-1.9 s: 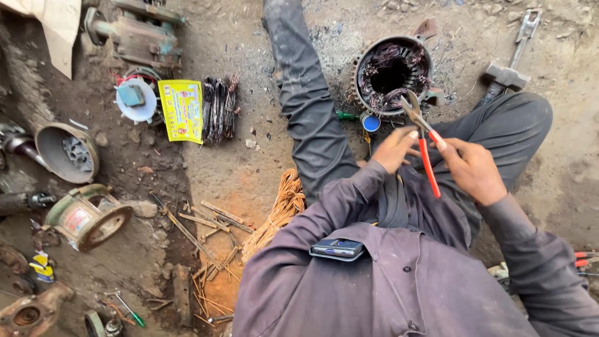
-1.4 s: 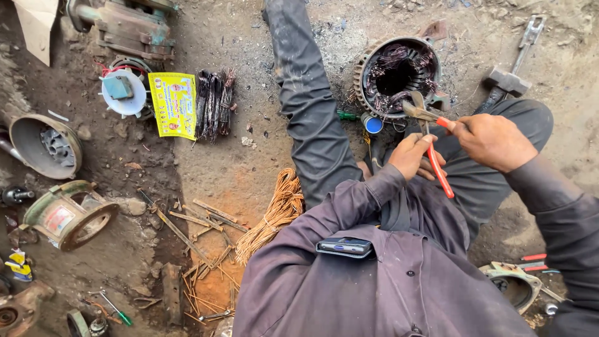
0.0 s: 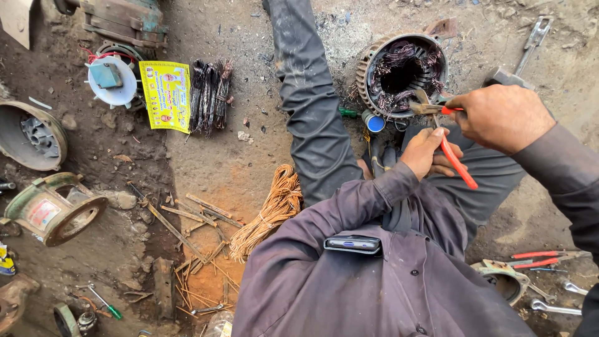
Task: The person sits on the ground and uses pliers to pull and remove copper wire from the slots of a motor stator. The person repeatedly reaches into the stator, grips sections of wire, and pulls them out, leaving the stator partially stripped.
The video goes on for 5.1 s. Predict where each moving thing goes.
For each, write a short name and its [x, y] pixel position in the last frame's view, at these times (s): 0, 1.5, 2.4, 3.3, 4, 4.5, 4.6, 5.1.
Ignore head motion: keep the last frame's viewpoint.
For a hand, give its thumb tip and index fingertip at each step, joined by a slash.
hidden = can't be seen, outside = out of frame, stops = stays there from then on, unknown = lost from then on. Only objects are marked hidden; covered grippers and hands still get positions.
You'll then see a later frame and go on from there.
red-handled cutting pliers: [440, 120] [428, 134] [447, 104] [452, 152] [458, 151] [429, 147] [431, 141] [437, 132]
left hand: [435, 129]/[446, 134] [439, 135]/[452, 133] [438, 92]/[462, 91] [402, 116]/[408, 98] [391, 88]/[393, 60] [389, 86]/[399, 64] [388, 86]/[396, 68] [392, 97]/[397, 86]
right hand: [459, 115]/[453, 106] [418, 174]/[422, 145] [424, 96]/[430, 86] [442, 201]/[446, 164] [446, 196]/[443, 169] [438, 177]/[435, 154] [439, 168]/[438, 147] [444, 140]/[443, 137]

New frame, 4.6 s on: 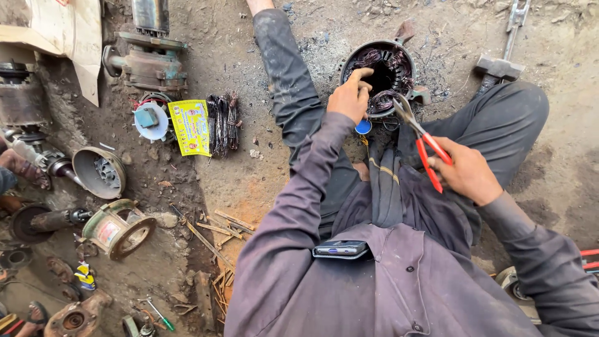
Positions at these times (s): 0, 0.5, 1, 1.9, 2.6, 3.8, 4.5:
red-handled cutting pliers: [419, 136] [418, 126] [415, 125] [421, 124] [438, 125] [415, 114] [423, 104]
left hand: [367, 90]/[372, 72] [373, 99]/[375, 88] [379, 103]/[382, 83] [371, 109]/[363, 75] [382, 120]/[372, 75] [374, 104]/[371, 68] [374, 106]/[372, 68]
right hand: [430, 162]/[429, 140] [424, 132]/[428, 130] [421, 141]/[425, 135] [434, 146]/[445, 138] [428, 154]/[425, 140] [430, 112]/[427, 100] [450, 96]/[437, 92]

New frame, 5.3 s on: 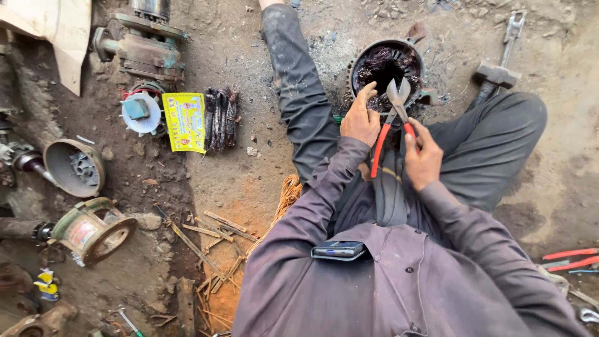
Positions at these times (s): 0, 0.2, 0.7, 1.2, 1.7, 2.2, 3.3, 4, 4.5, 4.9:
red-handled cutting pliers: [396, 117] [414, 127] [415, 128] [404, 126] [411, 116] [414, 128] [426, 137] [402, 103] [412, 107] [430, 112]
left hand: [371, 109]/[371, 80] [376, 120]/[375, 107] [418, 142]/[420, 155] [403, 137]/[405, 156] [413, 134]/[418, 153] [411, 143]/[415, 158] [418, 145]/[429, 133] [376, 168]/[381, 146] [399, 162]/[399, 154] [402, 134]/[408, 131]
right hand: [411, 135]/[414, 118] [425, 139]/[425, 120] [432, 131]/[429, 114] [419, 131]/[418, 116] [424, 122]/[421, 105] [425, 137]/[425, 120] [419, 136]/[431, 116] [410, 127]/[418, 117] [421, 127]/[429, 119] [426, 129]/[443, 135]

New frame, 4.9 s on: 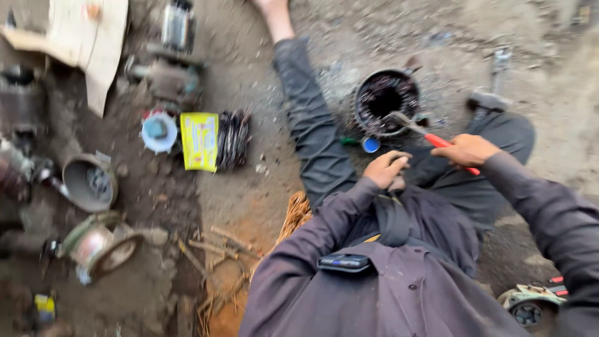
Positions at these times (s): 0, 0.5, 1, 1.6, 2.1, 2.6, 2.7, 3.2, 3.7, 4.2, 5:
red-handled cutting pliers: [431, 138] [429, 146] [419, 146] [407, 157] [437, 156] [434, 145] [433, 142] [432, 142] outside outside outside
left hand: [405, 158]/[410, 155] [420, 149]/[424, 152] [446, 145]/[441, 151] [415, 163]/[401, 160] [389, 114]/[400, 97] [374, 114]/[376, 94] [380, 114]/[379, 91] [399, 126]/[387, 99] [395, 117]/[385, 95] [395, 123]/[386, 95] [405, 135]/[401, 106]
right hand: [428, 153]/[445, 160] [427, 163]/[442, 171] [427, 173]/[435, 172] [407, 181]/[403, 184] [414, 170]/[413, 165] [411, 164]/[409, 158] [411, 163]/[408, 158] [410, 163]/[407, 158] outside outside [581, 178]/[558, 164]

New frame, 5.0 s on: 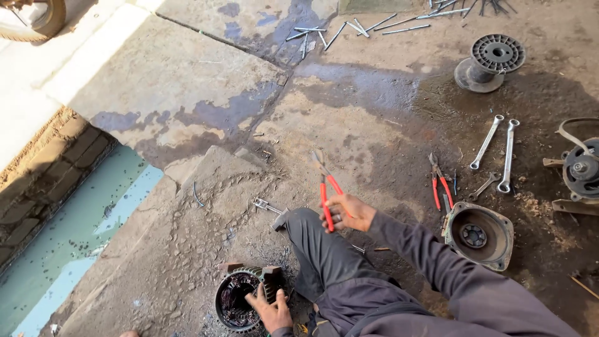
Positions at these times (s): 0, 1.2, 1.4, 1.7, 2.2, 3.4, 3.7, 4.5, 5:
red-handled cutting pliers: [327, 185] [392, 163] [387, 159] [474, 124] [376, 139] [283, 294] [293, 298] [277, 299] [284, 293]
left hand: [278, 288]/[256, 283] [266, 281]/[243, 278] [257, 293]/[238, 289] [260, 299]/[247, 295] [252, 293]/[248, 293] [258, 297]/[252, 290] [256, 297]/[256, 290] [248, 302]/[246, 292] [254, 302]/[249, 291]
right hand: [328, 203]/[321, 208] [381, 193]/[380, 177] [379, 183]/[378, 174] [436, 125]/[438, 120] [363, 172]/[360, 159] [285, 288]/[285, 283] [301, 297]/[302, 290] [290, 302]/[291, 295] [296, 299]/[294, 291]

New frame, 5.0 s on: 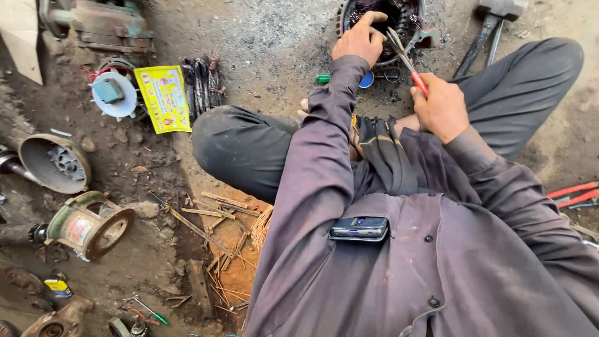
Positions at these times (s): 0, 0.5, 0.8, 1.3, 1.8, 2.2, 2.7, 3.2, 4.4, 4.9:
red-handled cutting pliers: [412, 70] [414, 68] [405, 81] [410, 76] [426, 66] [414, 75] [422, 65] [406, 77] [414, 68] [430, 49]
left hand: [375, 33]/[384, 16] [375, 29]/[384, 11] [379, 28]/[385, 11] [385, 24]/[382, 1] [396, 9]/outside [374, 21]/[378, 12] [374, 26]/[383, 10] [374, 25]/[382, 6] [379, 27]/[382, 2] [375, 34]/[379, 3]
right hand: [414, 91]/[419, 81] [412, 90]/[425, 88] [393, 98]/[390, 93] [400, 93]/[398, 87] [413, 88]/[413, 79] [419, 100]/[420, 79] [434, 61]/[428, 54] [423, 84]/[423, 69] [416, 97]/[416, 101] [436, 84]/[446, 64]

